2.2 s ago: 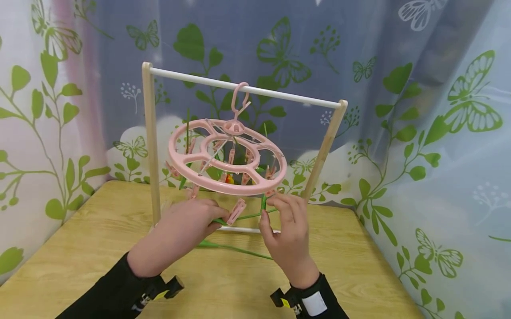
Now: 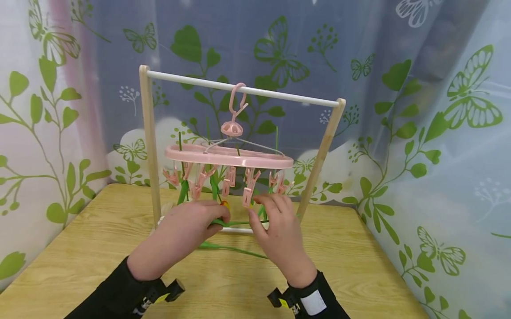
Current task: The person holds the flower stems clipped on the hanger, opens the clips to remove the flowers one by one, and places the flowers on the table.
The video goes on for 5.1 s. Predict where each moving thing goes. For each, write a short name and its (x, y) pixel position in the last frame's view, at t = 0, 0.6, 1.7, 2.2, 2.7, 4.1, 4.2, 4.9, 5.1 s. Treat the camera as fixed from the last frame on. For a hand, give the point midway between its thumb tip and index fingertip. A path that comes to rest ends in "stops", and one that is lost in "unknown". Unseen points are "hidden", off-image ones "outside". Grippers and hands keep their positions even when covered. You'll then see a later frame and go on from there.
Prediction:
white tulip with green stem: (220, 222) (214, 220) (215, 219) (216, 221) (217, 224) (213, 230) (213, 230) (212, 234) (212, 236)
left hand: (226, 224) (220, 221) (218, 217) (217, 221) (218, 224) (214, 230) (215, 231) (214, 234) (214, 236)
right hand: (251, 204) (250, 220) (250, 219) (250, 220) (250, 222) (246, 229) (246, 230) (243, 233) (243, 234)

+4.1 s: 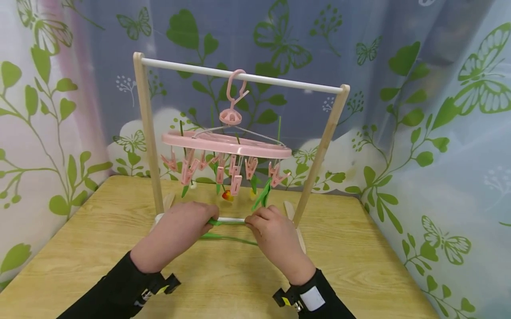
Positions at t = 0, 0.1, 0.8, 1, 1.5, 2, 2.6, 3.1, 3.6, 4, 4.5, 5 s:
white tulip with green stem: (214, 222) (214, 222) (213, 226) (213, 228) (213, 232) (212, 235) (211, 238) (212, 242) (212, 247) (212, 249) (214, 252) (215, 257)
left hand: (215, 222) (215, 223) (215, 226) (215, 228) (215, 232) (214, 236) (213, 238) (213, 241) (214, 245) (214, 247) (214, 250) (215, 254)
right hand: (247, 221) (247, 222) (244, 225) (244, 226) (243, 229) (243, 234) (241, 237) (241, 239) (240, 241) (240, 243) (241, 247) (241, 251)

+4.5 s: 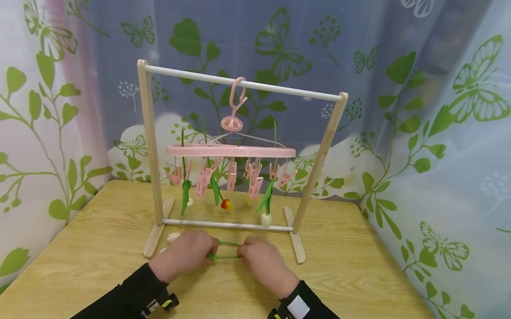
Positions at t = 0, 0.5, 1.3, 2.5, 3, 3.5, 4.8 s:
white tulip with green stem: (213, 257) (214, 262) (214, 265) stops
left hand: (214, 254) (214, 258) (212, 261) (237, 232) (235, 165) (234, 156) (231, 163)
right hand: (240, 252) (241, 256) (241, 259) (239, 225) (255, 161) (247, 157) (248, 162)

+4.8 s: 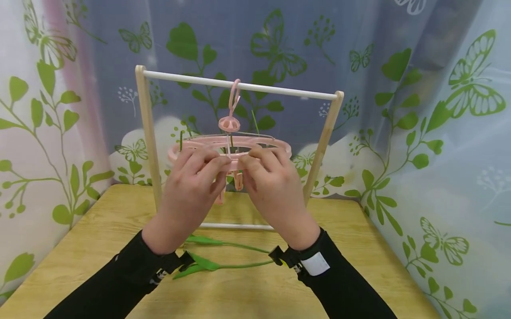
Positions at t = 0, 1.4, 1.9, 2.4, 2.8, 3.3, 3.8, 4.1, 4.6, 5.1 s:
left hand: (228, 164) (228, 171) (226, 175) (223, 175) (225, 177) (222, 178) (227, 179) stops
right hand: (246, 163) (243, 165) (246, 166) (246, 169) (243, 170) (245, 169) (240, 174) (243, 174) (246, 173) (243, 176)

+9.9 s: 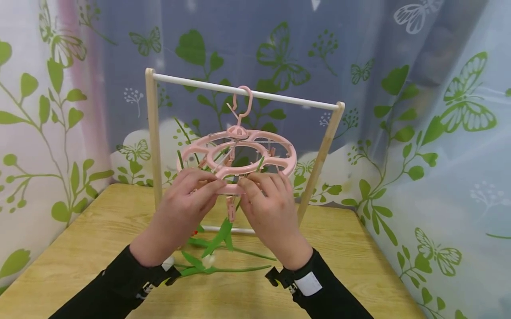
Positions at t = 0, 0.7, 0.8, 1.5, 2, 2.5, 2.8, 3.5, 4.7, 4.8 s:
left hand: (223, 187) (226, 189) (228, 193) (237, 225) (236, 222) (228, 222) (221, 221) (219, 224) stops
right hand: (243, 186) (242, 186) (242, 188) (241, 188) (241, 187) (242, 189) (241, 191) (246, 200) (255, 214) (256, 214)

